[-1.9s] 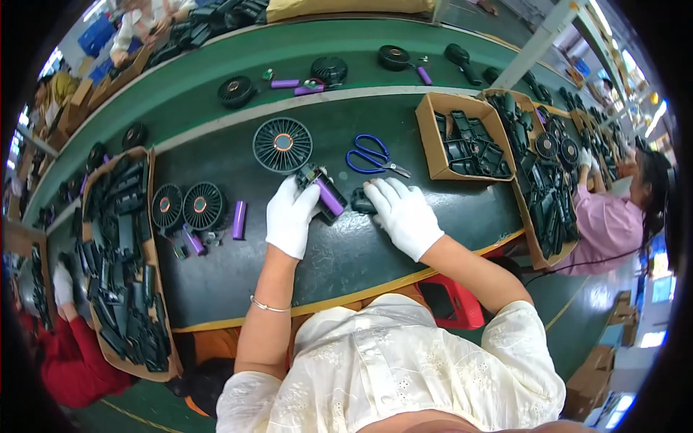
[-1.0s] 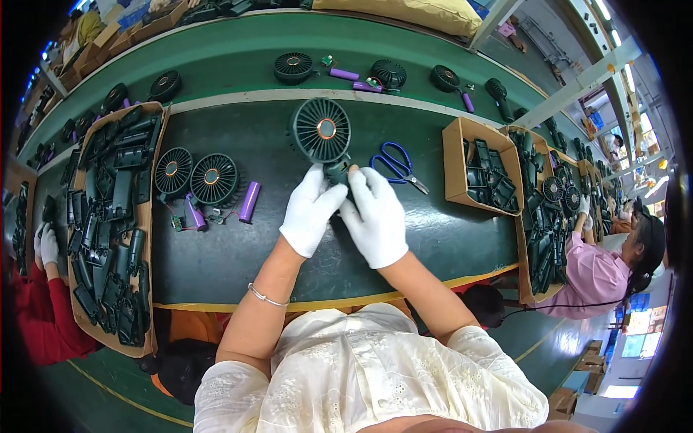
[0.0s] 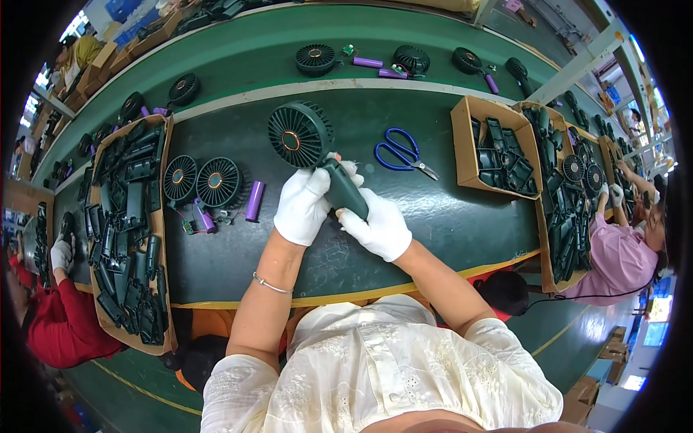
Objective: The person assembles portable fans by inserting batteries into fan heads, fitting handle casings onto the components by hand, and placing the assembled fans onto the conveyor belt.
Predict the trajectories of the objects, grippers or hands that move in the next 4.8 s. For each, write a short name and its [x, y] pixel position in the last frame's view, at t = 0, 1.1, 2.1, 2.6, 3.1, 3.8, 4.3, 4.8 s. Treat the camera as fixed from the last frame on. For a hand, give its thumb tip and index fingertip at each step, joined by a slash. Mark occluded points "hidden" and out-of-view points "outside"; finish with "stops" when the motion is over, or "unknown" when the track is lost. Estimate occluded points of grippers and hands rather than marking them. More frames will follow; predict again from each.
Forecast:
dark green handheld fan with purple battery: [304, 142] [347, 140] [368, 42] stops
green fan head with wired purple battery: [315, 60] [315, 60] [373, 59] [344, 63] [351, 234] [349, 206] [354, 227] [363, 192]
left hand: [319, 171]/[337, 158] [349, 185]/[349, 172] [371, 76]/[363, 44] [327, 85]/[324, 46] [320, 254]/[322, 207] [156, 195]/[136, 198] [183, 204]/[186, 176] [310, 141]/[325, 146]
right hand: [340, 215]/[347, 208] [335, 209]/[337, 212] [303, 222]/[298, 224] [339, 179]/[325, 180] [333, 230]/[322, 198] [361, 185]/[354, 185] [353, 219]/[332, 185] [350, 188]/[334, 184]

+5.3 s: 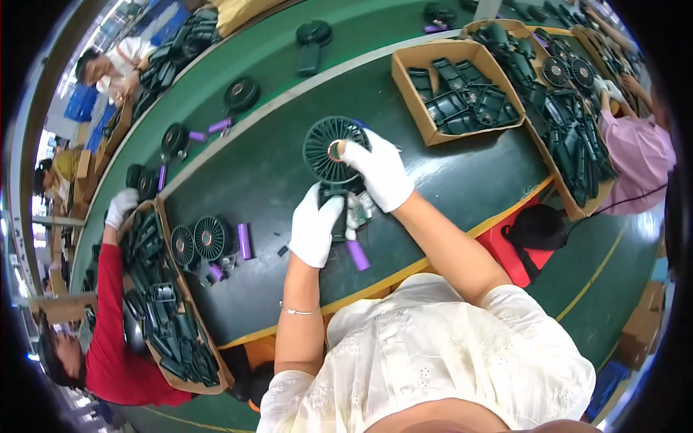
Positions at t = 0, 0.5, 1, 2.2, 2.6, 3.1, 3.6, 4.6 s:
green fan head with wired purple battery: [336, 150] [340, 152] [309, 164] [218, 185] [274, 182] [293, 167] stops
dark green handle casing half: [336, 211] [328, 203] [327, 227] [291, 218] [317, 215] [320, 226] [322, 226] [324, 230]
left hand: [337, 200]/[344, 189] [337, 201]/[336, 190] [319, 195]/[323, 195] [249, 211]/[264, 185] [303, 200]/[301, 187] [294, 189]/[317, 192] stops
right hand: [339, 145]/[334, 144] [348, 143]/[338, 146] [322, 163]/[319, 167] [324, 191]/[305, 178] [327, 186]/[326, 178] [318, 196]/[316, 187] [331, 199]/[319, 191] [331, 209]/[316, 204]

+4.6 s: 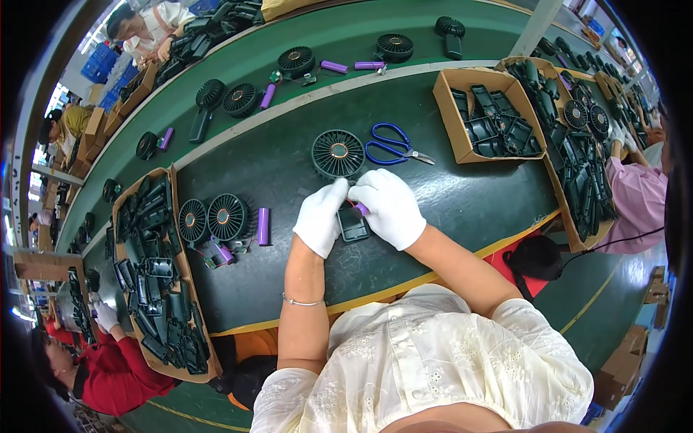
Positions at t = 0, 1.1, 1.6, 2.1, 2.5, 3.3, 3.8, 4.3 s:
green fan head with wired purple battery: [338, 155] [297, 146] [292, 145] [295, 143] [289, 144] [301, 144] [308, 141] [289, 159]
dark green handle casing half: [353, 223] [328, 209] [331, 207] [344, 192] [342, 184] [349, 191] hidden hidden
dark green handle cover: hidden hidden hidden hidden hidden [395, 207] [352, 182] [344, 194]
left hand: [334, 180]/[350, 187] [312, 173]/[323, 172] [311, 176]/[317, 172] [329, 185]/[327, 157] [329, 185]/[326, 157] [334, 182]/[337, 164] [338, 185]/[335, 168] [327, 182]/[330, 163]
right hand: [365, 203]/[352, 195] [337, 225]/[332, 189] [337, 212]/[344, 199] [353, 196]/[357, 184] [471, 98]/[484, 92] [408, 227]/[400, 199] [358, 199]/[358, 167] [359, 199]/[359, 180]

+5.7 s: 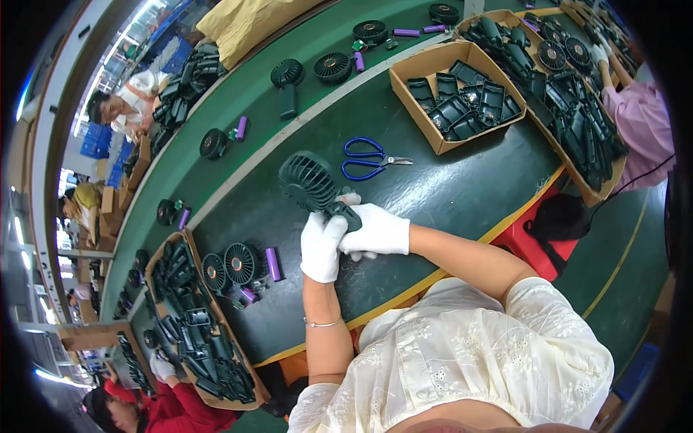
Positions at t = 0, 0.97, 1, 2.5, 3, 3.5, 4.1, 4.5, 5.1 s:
green fan head with wired purple battery: [309, 182] [304, 162] [302, 164] [238, 115] stops
dark green handle cover: [345, 215] [327, 220] [327, 222] hidden hidden hidden hidden hidden hidden
green fan head with wired purple battery: [332, 67] [332, 67] [332, 67] [351, 40] [300, 227] [331, 239] [342, 201] [347, 182] [309, 190]
dark green handle casing half: hidden hidden hidden hidden hidden hidden [198, 288] [352, 232] [338, 249]
left hand: [342, 217]/[343, 199] [315, 209]/[323, 194] [310, 210]/[320, 194] [340, 59]/[318, 43] [312, 248]/[298, 202] [189, 304]/[173, 311] [200, 289]/[188, 282] [352, 227]/[353, 210] [327, 224]/[331, 221]
right hand: [340, 246]/[340, 241] [332, 239]/[338, 239] [331, 235]/[339, 242] [329, 267]/[326, 264] [344, 219]/[334, 177] [347, 242]/[338, 220] [353, 217]/[345, 205] [357, 198]/[351, 187] [342, 236]/[340, 233]

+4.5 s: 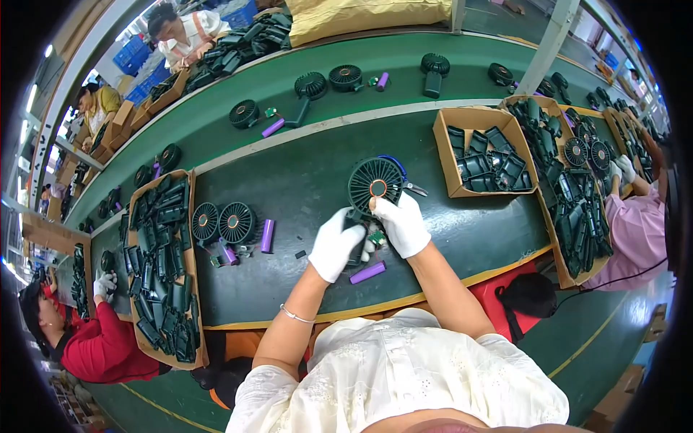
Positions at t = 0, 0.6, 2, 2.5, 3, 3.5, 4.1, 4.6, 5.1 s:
green fan head with wired purple battery: [376, 186] [339, 179] [324, 186] [326, 191] [330, 195] [328, 194] [334, 194] [316, 187] [309, 188]
dark green handle casing half: [355, 233] [338, 243] [348, 249] [347, 256] [345, 254] [351, 249] [356, 252] [349, 244] [339, 238]
left hand: [357, 228]/[363, 214] [338, 216]/[341, 216] [335, 218]/[345, 215] [343, 222]/[345, 222] [332, 213]/[353, 223] [335, 216]/[353, 220] [334, 211]/[351, 223] [335, 213]/[344, 217] [330, 212]/[340, 211]
right hand: [374, 204]/[371, 194] [348, 231]/[344, 229] [373, 208]/[372, 196] [354, 234]/[350, 224] [352, 229]/[349, 222] [355, 225]/[351, 220] [362, 238]/[349, 231] [368, 240]/[359, 221] [346, 266]/[338, 263]

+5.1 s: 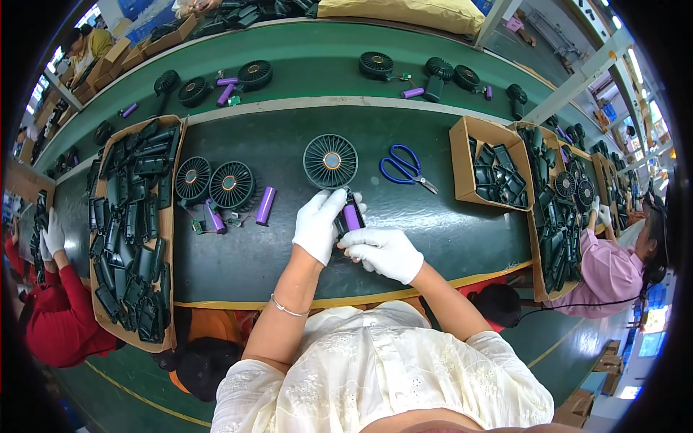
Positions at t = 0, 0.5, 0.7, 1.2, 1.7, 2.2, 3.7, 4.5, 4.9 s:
green fan head with wired purple battery: [330, 161] [324, 156] [339, 166] [332, 162] [325, 160] [331, 158] [348, 165] [348, 171] [395, 97]
dark green handle casing half: [345, 221] [354, 219] [360, 219] [355, 225] [355, 217] [361, 215] hidden hidden hidden
dark green handle cover: hidden hidden hidden [483, 177] [478, 156] [399, 215] [374, 228] [362, 226] [408, 122]
left hand: [340, 192]/[348, 192] [339, 190]/[348, 185] [347, 199]/[357, 190] [344, 194]/[352, 192] [347, 209]/[349, 184] [350, 209]/[356, 187] [357, 217]/[370, 193] [357, 203]/[363, 198] [345, 197]/[355, 194]
right hand: [350, 252]/[340, 247] [347, 241]/[367, 203] [349, 239]/[356, 234] [489, 182]/[487, 167] [478, 185]/[487, 153] [405, 235]/[407, 203] [387, 239]/[359, 254] [349, 241]/[350, 227] [413, 116]/[404, 135]

